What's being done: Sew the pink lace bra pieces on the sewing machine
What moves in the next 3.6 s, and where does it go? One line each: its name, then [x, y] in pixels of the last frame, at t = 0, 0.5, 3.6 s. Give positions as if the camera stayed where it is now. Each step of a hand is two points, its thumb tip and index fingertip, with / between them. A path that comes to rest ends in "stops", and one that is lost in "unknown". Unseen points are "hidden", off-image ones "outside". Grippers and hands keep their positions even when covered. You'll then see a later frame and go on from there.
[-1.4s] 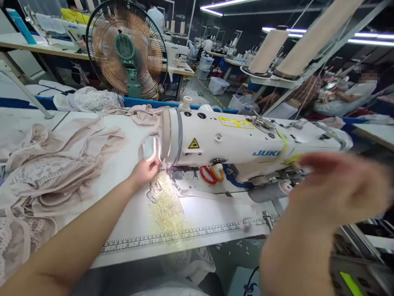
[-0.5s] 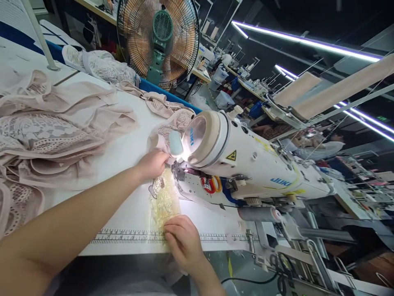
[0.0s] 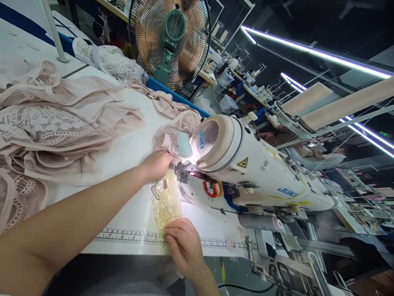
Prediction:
pink lace bra piece: [174, 134] [172, 134] [216, 169]
right hand: [172, 238]/[165, 235] [172, 239]/[164, 237] outside

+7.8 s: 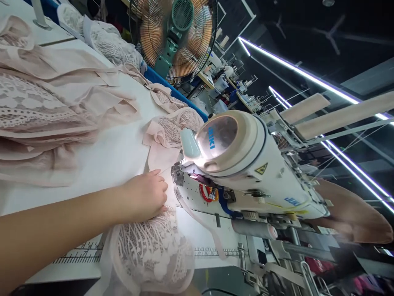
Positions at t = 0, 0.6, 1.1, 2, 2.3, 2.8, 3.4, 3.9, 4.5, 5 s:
pink lace bra piece: [151, 243] [156, 233] [157, 223] [163, 214] [163, 215] [163, 216] [157, 214] [152, 213] [132, 226] [129, 227]
left hand: [164, 208]/[155, 207] [176, 207]/[166, 201] [168, 202]/[167, 189] [168, 196]/[171, 179] [168, 193]/[171, 178] [171, 193]/[171, 178] [169, 195]/[170, 177] [164, 189]/[168, 172] [163, 207]/[161, 209] [161, 196]/[163, 201]
right hand: outside/[130, 280] outside/[123, 244] [169, 294]/[133, 238] [178, 273]/[149, 232] [182, 278]/[147, 231] [182, 273]/[156, 226] [163, 274]/[144, 216] [159, 270]/[147, 200] [189, 202]/[185, 184] [177, 209]/[170, 212]

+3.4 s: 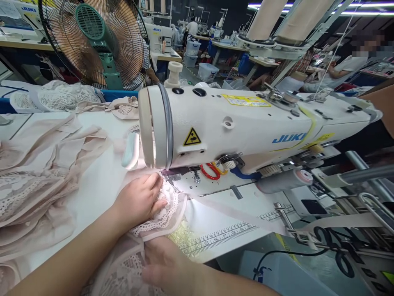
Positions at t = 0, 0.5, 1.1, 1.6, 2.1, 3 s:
pink lace bra piece: [147, 229] [143, 229] [132, 249] [135, 248] [138, 243] [135, 231]
left hand: [164, 200]/[161, 182] [159, 197]/[158, 178] [156, 217]/[158, 219] [154, 206]/[161, 208] [160, 211]/[165, 211] [146, 186]/[159, 179]
right hand: [138, 295]/[122, 242] [134, 294]/[124, 225] [183, 199]/[170, 184] [175, 210]/[171, 215] [173, 210]/[168, 206] [174, 211]/[164, 199]

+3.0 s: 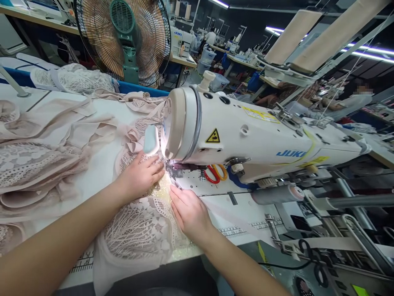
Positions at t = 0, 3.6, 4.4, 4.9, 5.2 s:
pink lace bra piece: [137, 215] [156, 207] [145, 207] stops
left hand: [151, 177]/[163, 172] [166, 199]/[166, 191] [162, 196]/[165, 182] [166, 193]/[166, 182] [164, 191]/[167, 178]
right hand: [175, 203]/[167, 191] [167, 209]/[165, 206] [171, 209]/[169, 195] [171, 207]/[171, 191] [170, 206]/[170, 190]

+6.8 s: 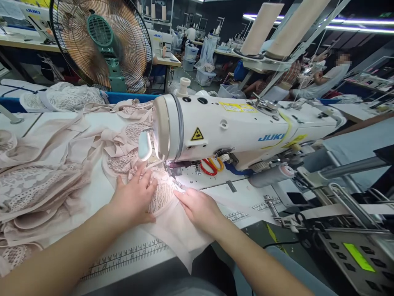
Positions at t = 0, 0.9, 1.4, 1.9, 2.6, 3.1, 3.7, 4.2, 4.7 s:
pink lace bra piece: [157, 197] [153, 190] [155, 182] [154, 176] [147, 173] [145, 166] [141, 158] [136, 152] [136, 152]
left hand: [152, 218]/[155, 180] [146, 200]/[144, 170] [142, 179]/[142, 163] unknown
right hand: [184, 203]/[174, 193] [179, 196]/[170, 183] [182, 199]/[169, 179] [183, 198]/[170, 183] [195, 219]/[181, 217] [192, 208]/[179, 205] [188, 202]/[173, 192] [183, 200]/[170, 185] [183, 198]/[171, 181]

